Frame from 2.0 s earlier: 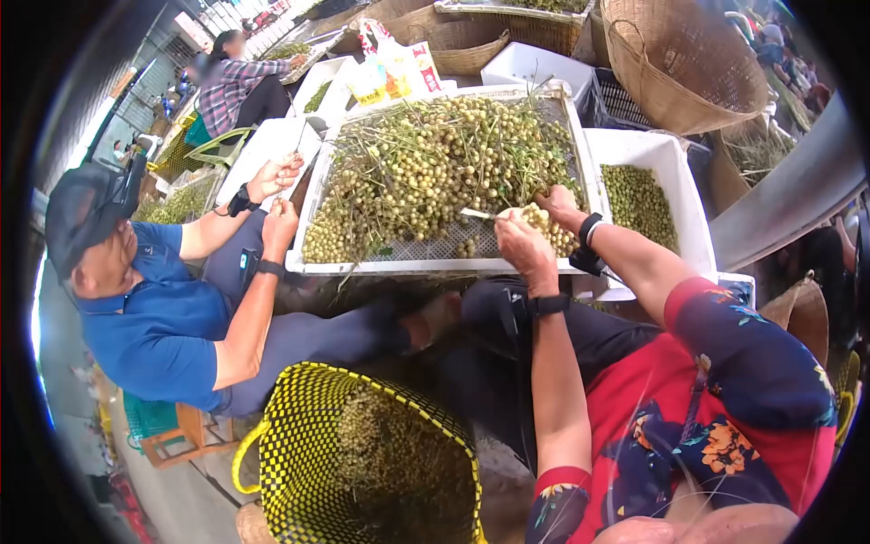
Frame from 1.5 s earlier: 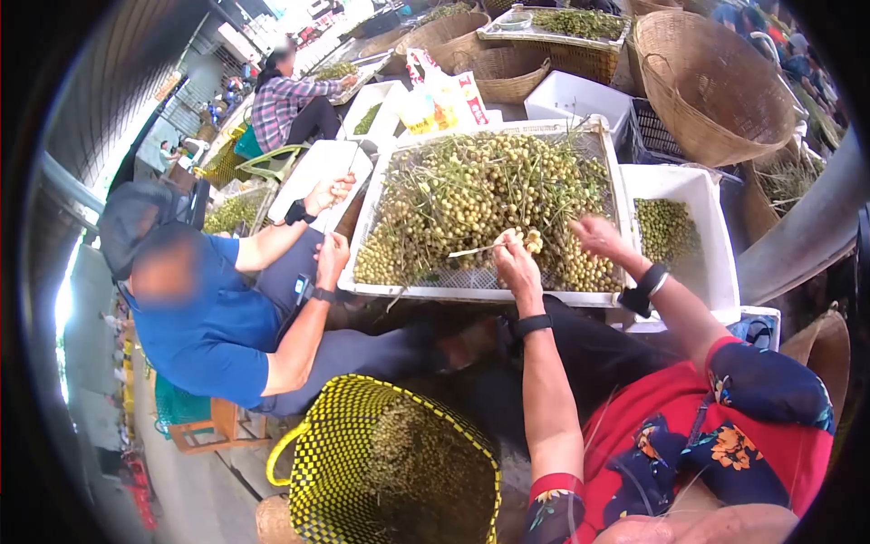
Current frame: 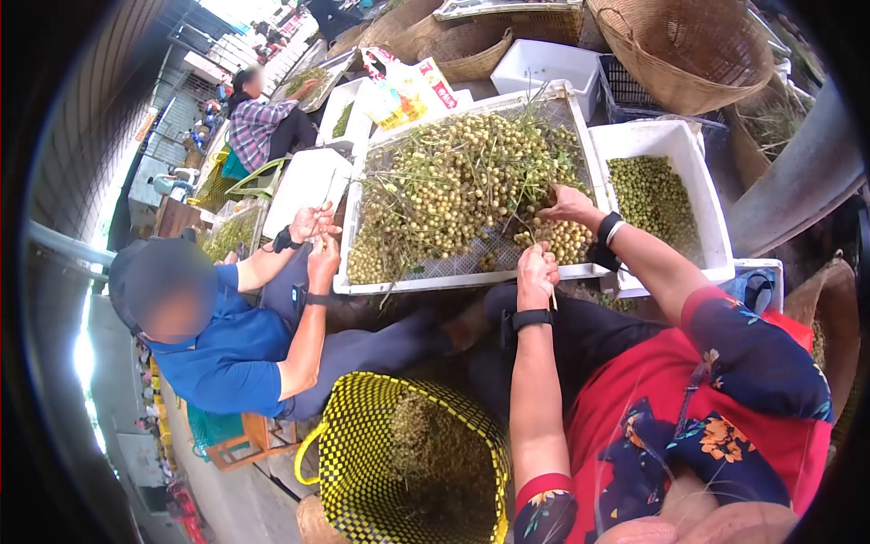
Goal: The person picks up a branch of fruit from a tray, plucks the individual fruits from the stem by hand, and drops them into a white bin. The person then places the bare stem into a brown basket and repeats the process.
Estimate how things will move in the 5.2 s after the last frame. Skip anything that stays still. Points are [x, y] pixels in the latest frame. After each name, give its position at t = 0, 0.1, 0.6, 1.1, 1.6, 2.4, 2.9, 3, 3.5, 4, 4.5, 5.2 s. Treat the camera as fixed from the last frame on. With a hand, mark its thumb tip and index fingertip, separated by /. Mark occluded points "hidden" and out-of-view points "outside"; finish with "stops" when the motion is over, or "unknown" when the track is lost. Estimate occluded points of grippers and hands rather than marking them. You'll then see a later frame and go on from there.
fruit branch with thick pale stem: [540, 253] [545, 249] [554, 243] [564, 247] [540, 254] [546, 253] [547, 249] [548, 249] [541, 240] [548, 253] [541, 264] [461, 325]
left hand: [540, 242]/[546, 243] [541, 238]/[549, 239] [554, 230]/[559, 233] [562, 243]/[570, 248] [538, 257]/[549, 258] [541, 256]/[555, 255] [545, 246]/[556, 247] [548, 247]/[558, 248] [536, 250]/[548, 244] [544, 266]/[551, 262] [540, 267]/[547, 263] [486, 350]/[488, 339]
right hand: [542, 215]/[555, 198] [549, 207]/[562, 187] [542, 208]/[541, 222] [541, 206]/[544, 216] [551, 206]/[558, 204] [553, 208]/[552, 204] [550, 224]/[550, 227] [552, 224]/[551, 226] [557, 216]/[544, 219] [552, 244]/[543, 241] [535, 245]/[526, 242] [561, 224]/[553, 210]

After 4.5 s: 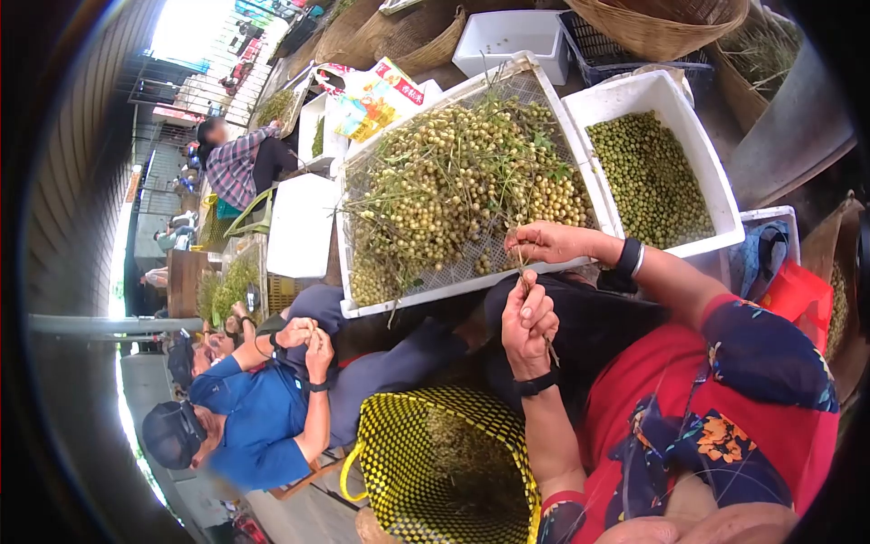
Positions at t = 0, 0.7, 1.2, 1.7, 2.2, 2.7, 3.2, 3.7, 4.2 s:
fruit branch with thick pale stem: [525, 276] [460, 344] [480, 374] hidden hidden hidden hidden hidden hidden
small fruit with short stalk: hidden [480, 266] [480, 266] [479, 258] [466, 250] [477, 236] [480, 246] [489, 259] hidden
left hand: [524, 283]/[529, 279] [488, 365]/[490, 352] [510, 391]/[496, 387] [497, 366]/[493, 358] [464, 258]/[455, 249] [475, 236]/[476, 232] [484, 244]/[481, 236] [479, 259]/[479, 245] [481, 239]/[472, 237]
right hand: [517, 256]/[507, 252] [546, 218]/[534, 205] [493, 261]/[479, 264] [486, 256]/[481, 256] [480, 250]/[473, 247] [489, 237]/[488, 233] [491, 240]/[496, 242] [538, 246]/[543, 248] [590, 256]/[569, 252]

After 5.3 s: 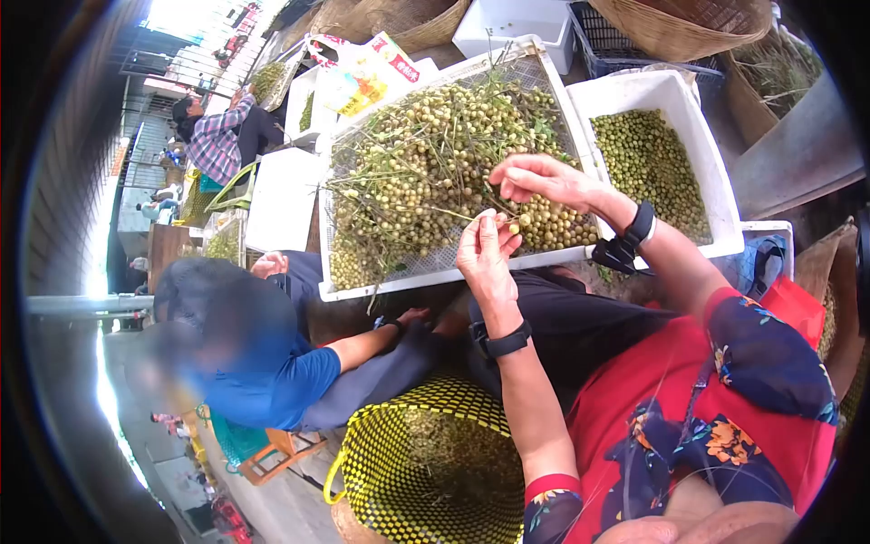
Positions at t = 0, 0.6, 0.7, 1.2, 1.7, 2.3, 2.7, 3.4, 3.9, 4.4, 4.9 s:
long thin green fruit sprig: [478, 219] [485, 228] [484, 230] [493, 225] [498, 230] [490, 262] [416, 326] hidden hidden hidden hidden
fruit cluster on brown stem: hidden hidden hidden hidden hidden hidden hidden [518, 242] [492, 215] [515, 222] [530, 212]
left hand: [487, 217]/[491, 211] [494, 221]/[493, 219] [491, 221]/[490, 220] [508, 220]/[504, 217] [507, 221]/[505, 219] [486, 255]/[484, 252] [429, 307]/[428, 304] [450, 313]/[454, 303] [472, 207]/[487, 206] [477, 204]/[495, 211] [518, 205]/[524, 202]
right hand: [510, 180]/[493, 190] [524, 222]/[511, 223] [530, 212]/[519, 219] [522, 228]/[527, 226] [617, 165]/[613, 158] [535, 247]/[527, 254] [536, 236]/[527, 230] [519, 232]/[521, 237] [529, 234]/[525, 228] [541, 175]/[525, 196] [542, 192]/[541, 196]

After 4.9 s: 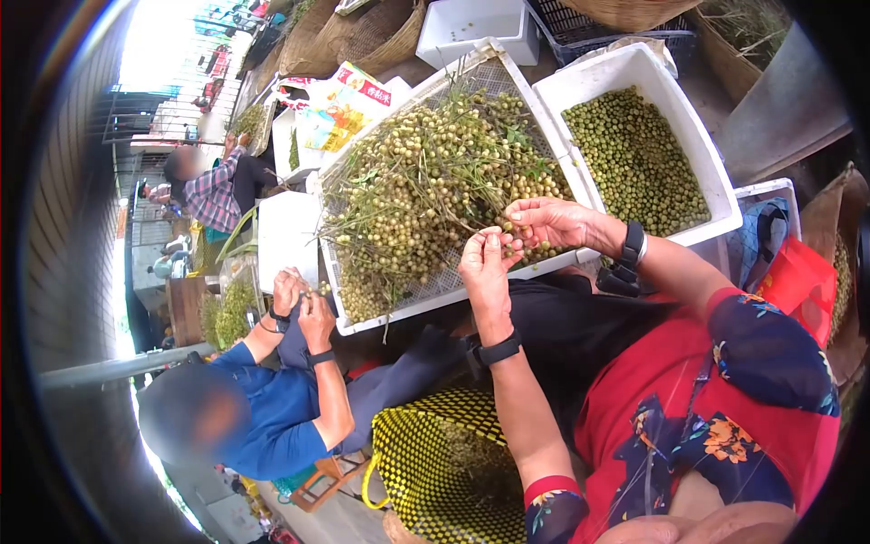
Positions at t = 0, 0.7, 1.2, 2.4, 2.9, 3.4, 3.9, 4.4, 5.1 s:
fruit cluster on brown stem: [506, 238] [510, 235] [517, 233] [518, 263] [515, 264] [521, 276] [522, 281] [523, 286] [518, 300]
left hand: [493, 233]/[500, 228] [502, 229]/[507, 224] [514, 234]/[518, 229] [497, 253]/[503, 246] [526, 267]/[520, 248] [541, 268]/[526, 246] [517, 267]/[526, 270] [518, 273]/[521, 276] [514, 277]/[520, 281]
right hand: [514, 217]/[514, 220] [564, 210]/[559, 215] [531, 228]/[532, 223] [540, 231]/[527, 257] [534, 270]/[530, 268] [539, 279]/[533, 279] [530, 271]/[527, 270] [537, 242]/[532, 240] [534, 283]/[540, 285]

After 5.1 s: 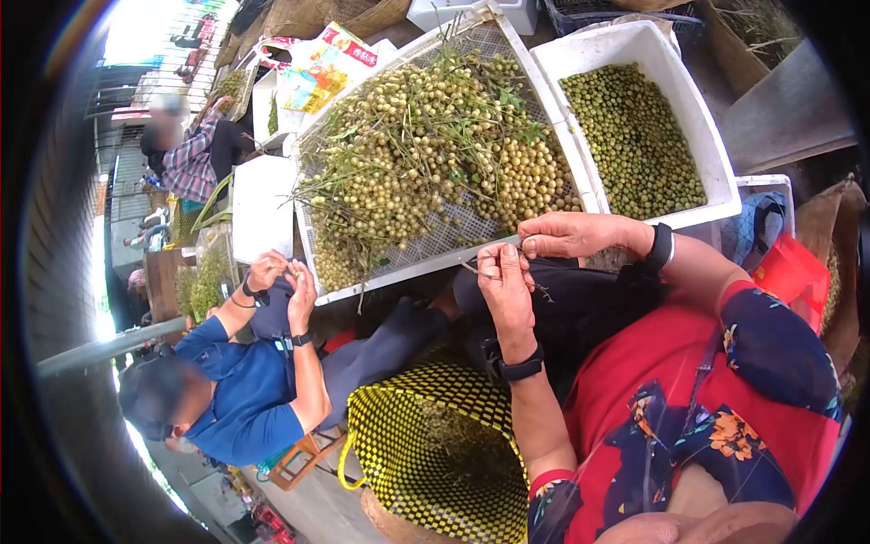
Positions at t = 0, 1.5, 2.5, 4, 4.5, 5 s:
fruit cluster on brown stem: [508, 269] [476, 288] hidden hidden hidden hidden
curved leafy fruit sprig: hidden hidden [494, 162] [483, 193] [469, 202] [448, 216]
left hand: [505, 244]/[511, 249] [455, 265]/[465, 252] [470, 333]/[461, 327] [490, 190]/[490, 181] [482, 197]/[481, 191] [447, 207]/[445, 202]
right hand: [528, 250]/[533, 254] [525, 247]/[529, 255] [515, 176]/[515, 172] [494, 172]/[483, 209] [491, 189]/[488, 197] [498, 203]/[496, 205]

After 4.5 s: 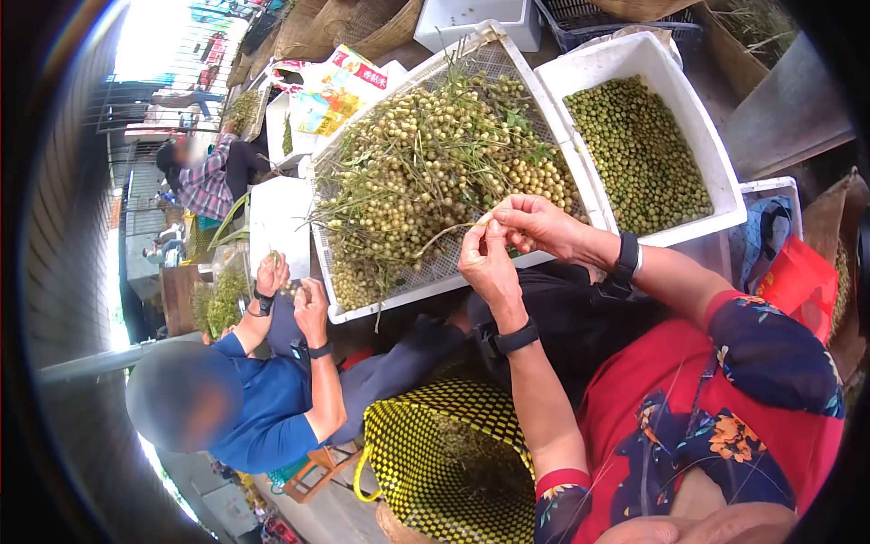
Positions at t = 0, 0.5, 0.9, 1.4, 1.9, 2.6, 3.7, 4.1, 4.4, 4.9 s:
curved leafy fruit sprig: [478, 226] [459, 239] [469, 230] [418, 356] hidden hidden hidden hidden hidden hidden
forked branch of yellow fruit: hidden hidden hidden hidden hidden [541, 214] [533, 213] [504, 209] [503, 213] [514, 235]
left hand: [491, 220]/[490, 214] [458, 230]/[456, 225] [473, 226]/[473, 222] [428, 348]/[424, 344] [458, 369]/[453, 364] [531, 196]/[524, 208] [542, 219]/[539, 217] [512, 211]/[510, 210] [508, 209]/[509, 203] [499, 217]/[519, 216]
right hand: [499, 213]/[497, 220] [505, 227]/[504, 228] [529, 225]/[525, 232] [619, 178]/[617, 172] [514, 184]/[507, 181] [558, 231]/[544, 225] [524, 202]/[531, 207] [503, 206]/[506, 204] [525, 161]/[519, 169] [493, 192]/[481, 210]

